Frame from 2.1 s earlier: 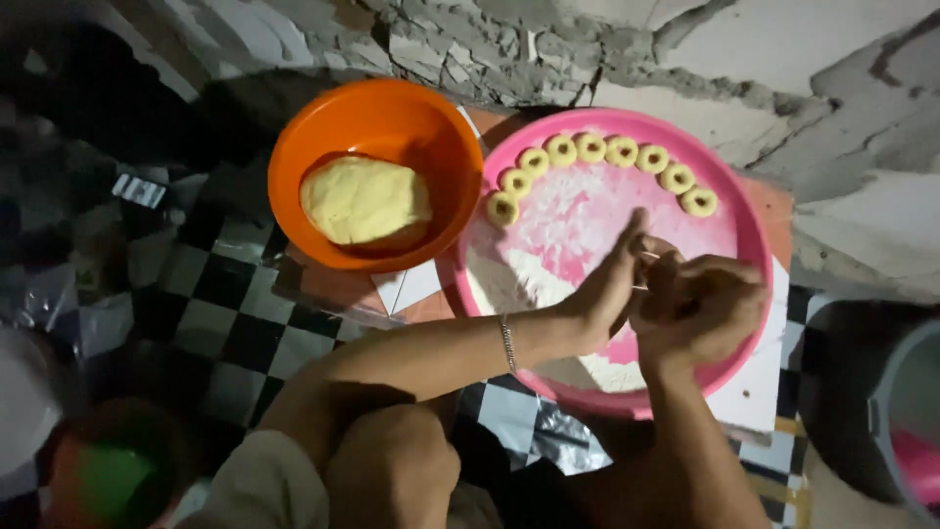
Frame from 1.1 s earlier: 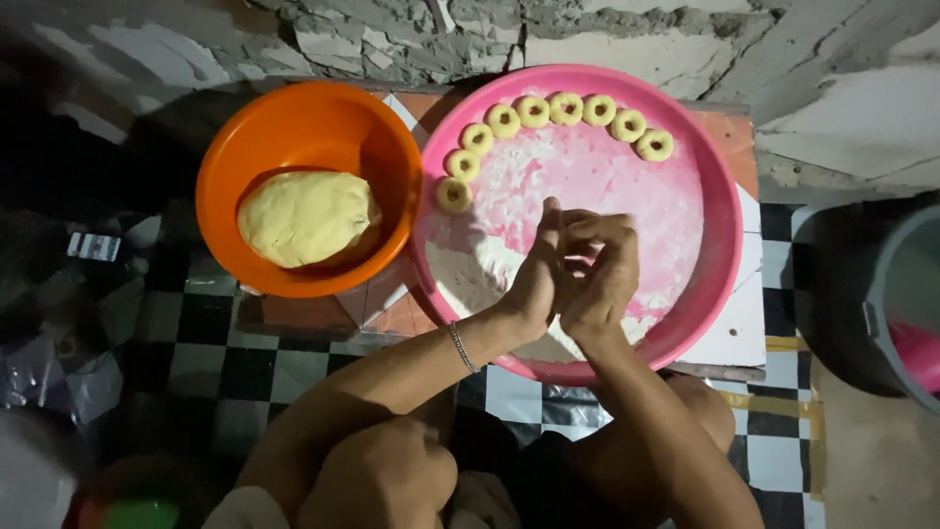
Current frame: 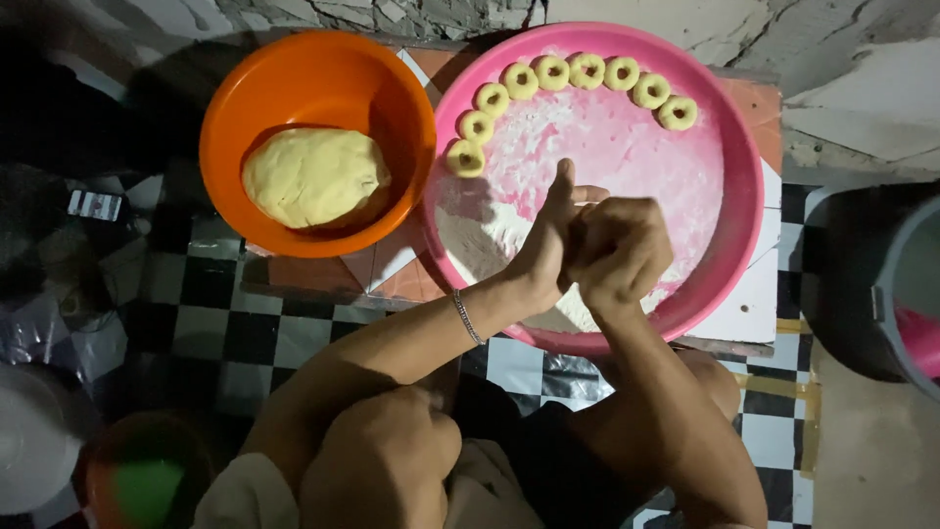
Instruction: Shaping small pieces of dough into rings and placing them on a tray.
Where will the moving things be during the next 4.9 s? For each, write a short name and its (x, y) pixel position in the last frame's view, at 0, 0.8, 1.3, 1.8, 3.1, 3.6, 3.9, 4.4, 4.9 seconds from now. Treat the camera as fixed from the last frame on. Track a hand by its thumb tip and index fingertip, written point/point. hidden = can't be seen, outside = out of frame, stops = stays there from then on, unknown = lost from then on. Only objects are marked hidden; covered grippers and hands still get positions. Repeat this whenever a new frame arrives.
small piece of yellow dough: (574, 242) hidden hidden (578, 276) (565, 266) (564, 259) (564, 254) (568, 263) (573, 270)
left hand: (563, 156)/(612, 191) (565, 169)/(612, 204) (567, 169)/(604, 208) (550, 165)/(613, 193) (529, 158)/(583, 188) (553, 158)/(608, 203) (523, 139)/(593, 179) (563, 171)/(612, 193) (540, 158)/(605, 187)
right hand: (663, 233)/(588, 217) (625, 236)/(573, 222) (608, 224)/(602, 181) (690, 228)/(600, 218) (607, 301)/(551, 240) (589, 229)/(564, 196) (629, 278)/(580, 227) (595, 207)/(601, 175) (658, 257)/(593, 249)

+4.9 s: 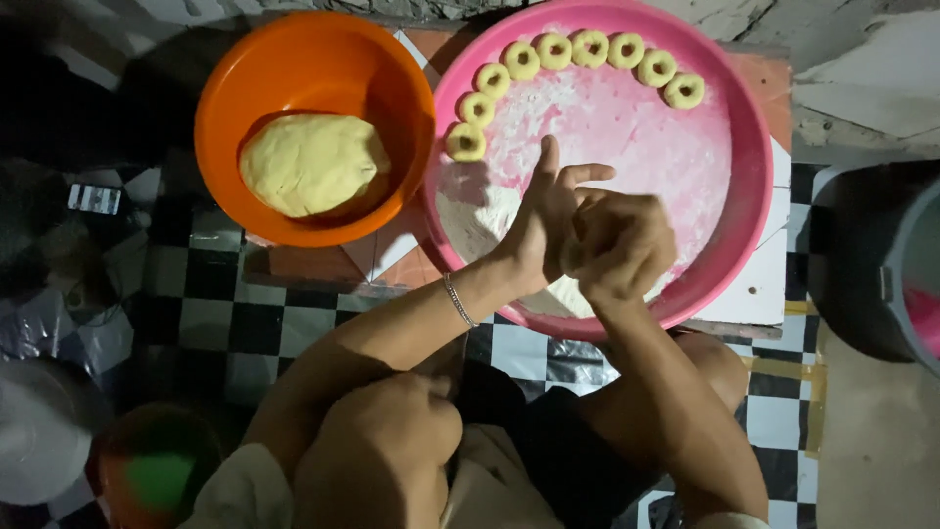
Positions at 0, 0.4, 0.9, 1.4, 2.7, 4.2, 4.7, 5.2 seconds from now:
small piece of yellow dough: (574, 253) (573, 257) (571, 263) (573, 242) (559, 259) hidden (569, 273) (574, 259)
left hand: (540, 138)/(608, 168) (583, 180)/(608, 179) (553, 140)/(617, 176) (535, 134)/(599, 163) (548, 142)/(602, 179) (562, 145)/(613, 171) (558, 155)/(615, 175) (536, 133)/(598, 161)
right hand: (662, 237)/(595, 230) (606, 202)/(601, 167) (653, 219)/(584, 238) (651, 246)/(589, 207) (588, 181)/(601, 170) (631, 209)/(629, 171) (640, 245)/(589, 217) (608, 244)/(561, 209)

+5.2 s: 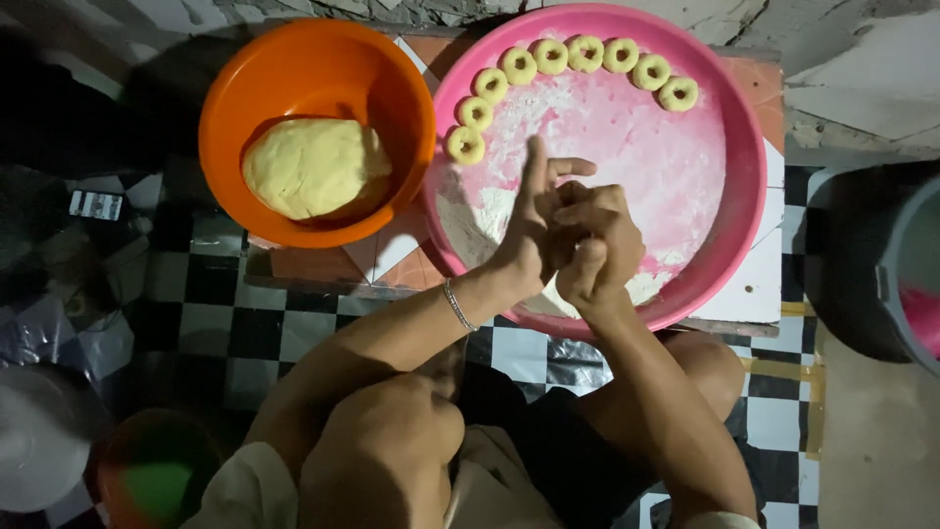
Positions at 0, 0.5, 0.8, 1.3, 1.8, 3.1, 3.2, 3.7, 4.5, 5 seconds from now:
small piece of yellow dough: (568, 262) (573, 248) (574, 252) (576, 260) (578, 267) (576, 255) (576, 255) (567, 253) (561, 230) (590, 197)
left hand: (528, 139)/(590, 164) (548, 150)/(605, 177) (527, 142)/(590, 182) (572, 184)/(609, 209) (563, 157)/(596, 222) (550, 144)/(613, 180) (555, 151)/(618, 190) (535, 139)/(594, 180) (532, 136)/(587, 170) (596, 160)/(591, 160)
right hand: (600, 246)/(554, 212) (616, 172)/(631, 153) (594, 254)/(550, 217) (601, 192)/(602, 161) (651, 186)/(625, 177) (650, 228)/(581, 237) (667, 215)/(582, 261) (631, 270)/(585, 204) (610, 203)/(610, 151) (579, 203)/(597, 185)

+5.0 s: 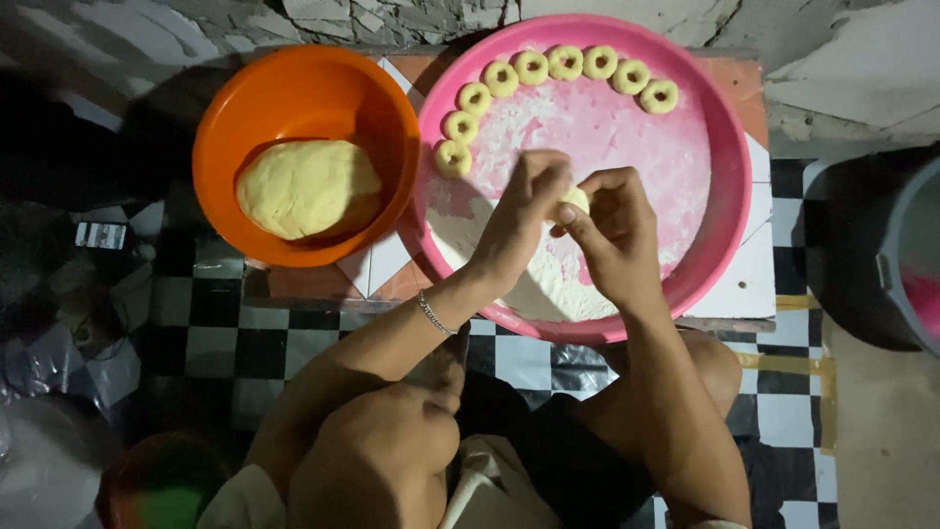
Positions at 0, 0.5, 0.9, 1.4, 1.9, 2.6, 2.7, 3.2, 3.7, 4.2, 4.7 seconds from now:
small piece of yellow dough: (573, 203) (580, 219) (594, 211) (589, 224) (583, 232) (584, 226) (583, 231) (577, 233) (579, 231) (577, 227) (587, 236)
left hand: (575, 167)/(574, 166) (588, 193)/(574, 199) (598, 221)/(587, 227) (597, 215)/(584, 227) (598, 235)/(588, 231) (584, 220)/(581, 218) (579, 229)/(585, 221) (588, 226)/(587, 229) (589, 217)/(584, 225) (586, 210)/(589, 210) (592, 218)/(589, 231)
right hand: (563, 209)/(580, 191) (580, 211)/(578, 239) (618, 194)/(578, 233) (611, 203)/(591, 254) (605, 209)/(580, 260) (616, 200)/(578, 258) (622, 208)/(572, 243) (602, 207)/(580, 262) (594, 203)/(580, 260) (603, 205)/(593, 267) (614, 199)/(596, 267)

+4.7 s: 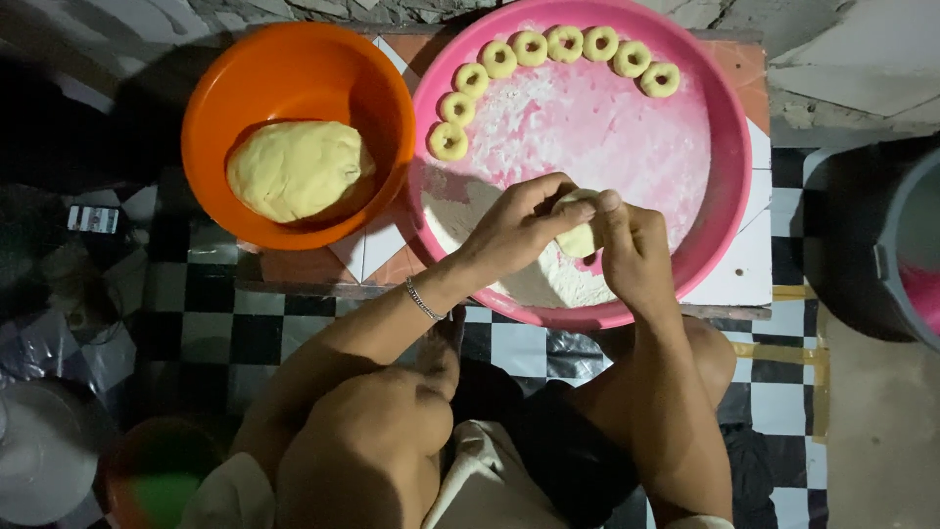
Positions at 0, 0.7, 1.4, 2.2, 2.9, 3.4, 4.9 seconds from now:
small piece of yellow dough: (579, 223) (574, 214) (577, 226) (577, 229) (570, 207) (549, 208) (553, 201)
left hand: (584, 204)/(581, 218) (577, 200)/(578, 208) (589, 218)/(580, 227) (578, 224)/(555, 246) (573, 199)/(567, 198) (547, 182)/(544, 208) (557, 183)/(554, 196)
right hand: (606, 185)/(588, 255) (610, 202)/(583, 238) (609, 182)/(588, 241) (601, 196)/(577, 230) (594, 158)/(590, 202) (563, 159)/(561, 196) (578, 153)/(574, 192)

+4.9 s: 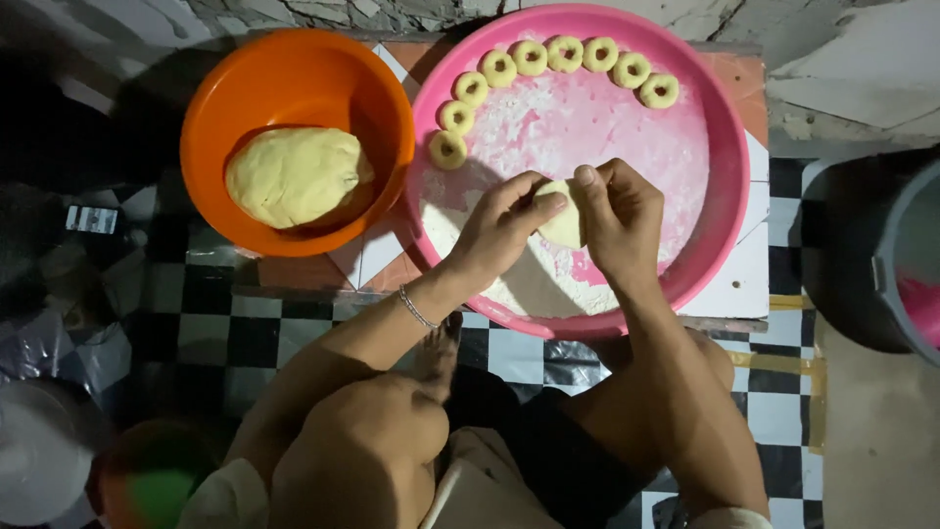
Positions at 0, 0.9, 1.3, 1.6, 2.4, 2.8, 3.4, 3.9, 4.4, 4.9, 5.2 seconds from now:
right hand: (585, 166)/(580, 205) (570, 174)/(570, 191) (583, 174)/(581, 190) (576, 176)/(572, 212) (619, 166)/(573, 197) (575, 175)/(571, 207) (595, 164)/(562, 181) (593, 178)/(555, 190) (576, 176)/(569, 205) (573, 178)/(572, 189) (611, 168)/(579, 173)

